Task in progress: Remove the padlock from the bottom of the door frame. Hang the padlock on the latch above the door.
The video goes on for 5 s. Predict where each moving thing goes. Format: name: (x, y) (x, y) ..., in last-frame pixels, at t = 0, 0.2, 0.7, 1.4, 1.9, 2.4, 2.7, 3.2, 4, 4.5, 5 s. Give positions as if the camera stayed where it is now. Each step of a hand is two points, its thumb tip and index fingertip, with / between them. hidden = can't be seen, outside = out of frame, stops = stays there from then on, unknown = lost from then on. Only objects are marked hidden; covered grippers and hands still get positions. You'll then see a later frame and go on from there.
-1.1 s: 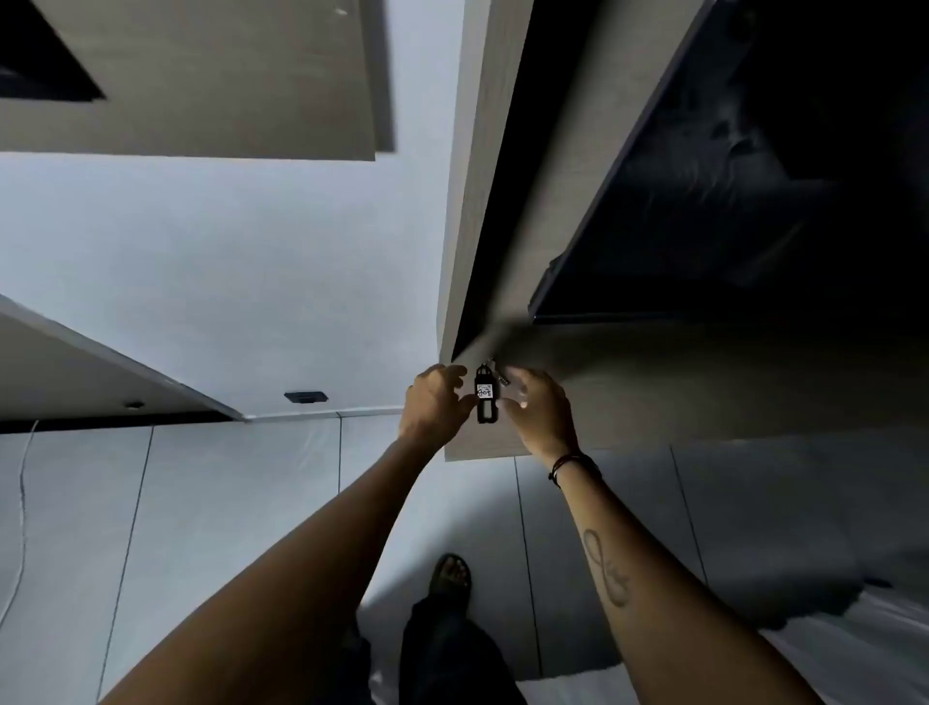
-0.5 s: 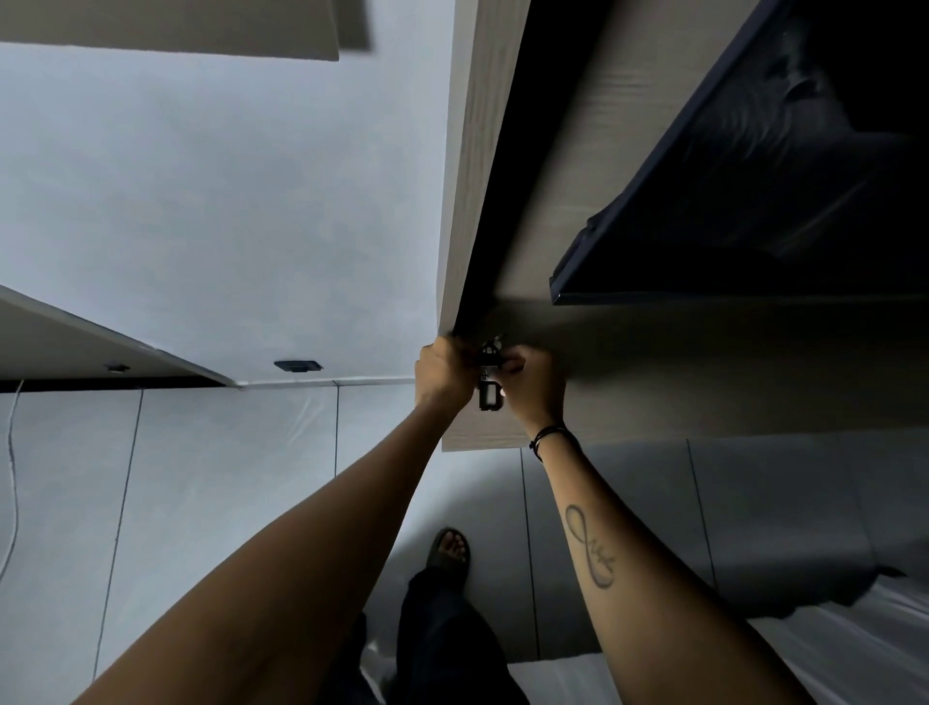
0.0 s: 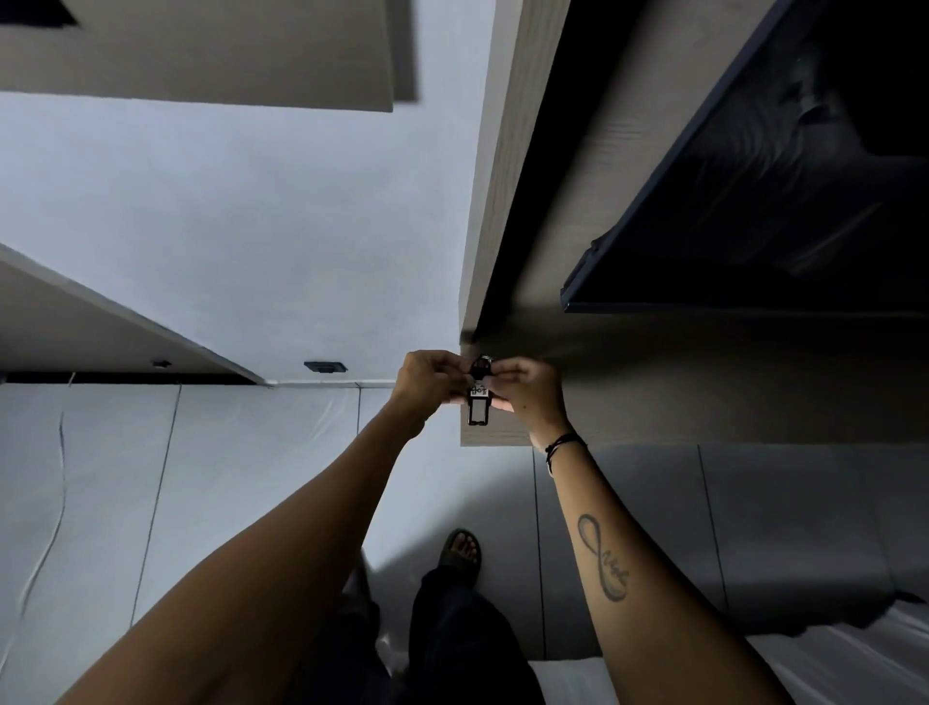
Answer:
keys with black QR-code tag: (479, 391) (428, 388) (129, 291) outside outside outside outside outside outside outside outside
left hand: (465, 390)/(466, 380) (413, 387)/(412, 379) (107, 299)/(88, 280) outside outside outside outside outside outside outside outside
right hand: (486, 386)/(489, 379) (436, 384)/(441, 373) (156, 281)/(163, 261) outside outside outside outside outside outside outside outside

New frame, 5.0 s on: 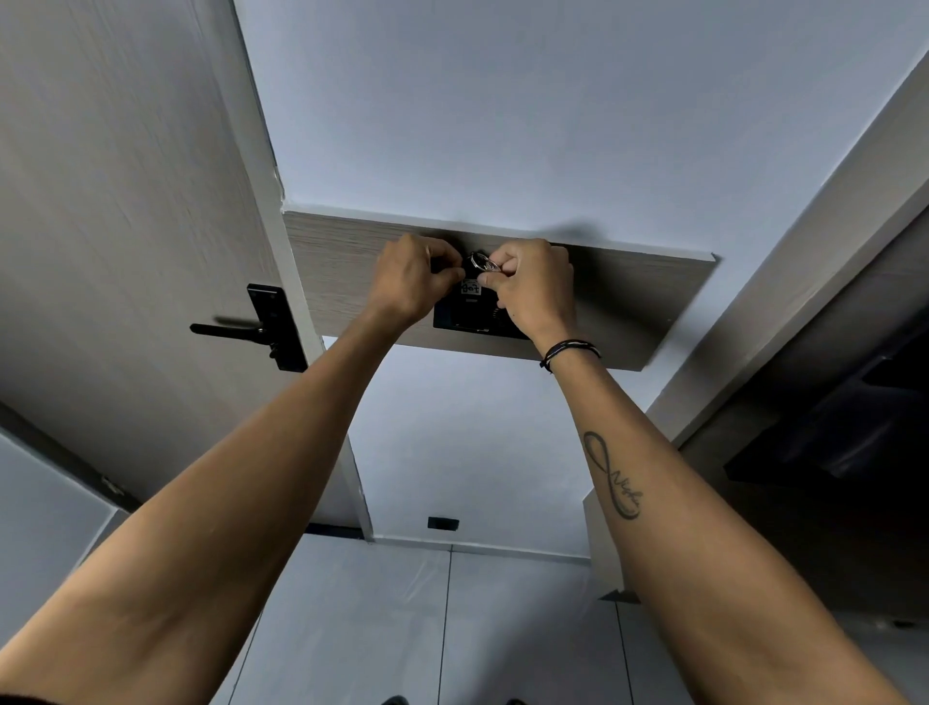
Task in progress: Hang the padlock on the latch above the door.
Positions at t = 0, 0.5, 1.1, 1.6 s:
right hand: (480, 276)/(489, 276) (492, 255)/(494, 259) (489, 275)/(491, 273) (485, 275)/(493, 275)

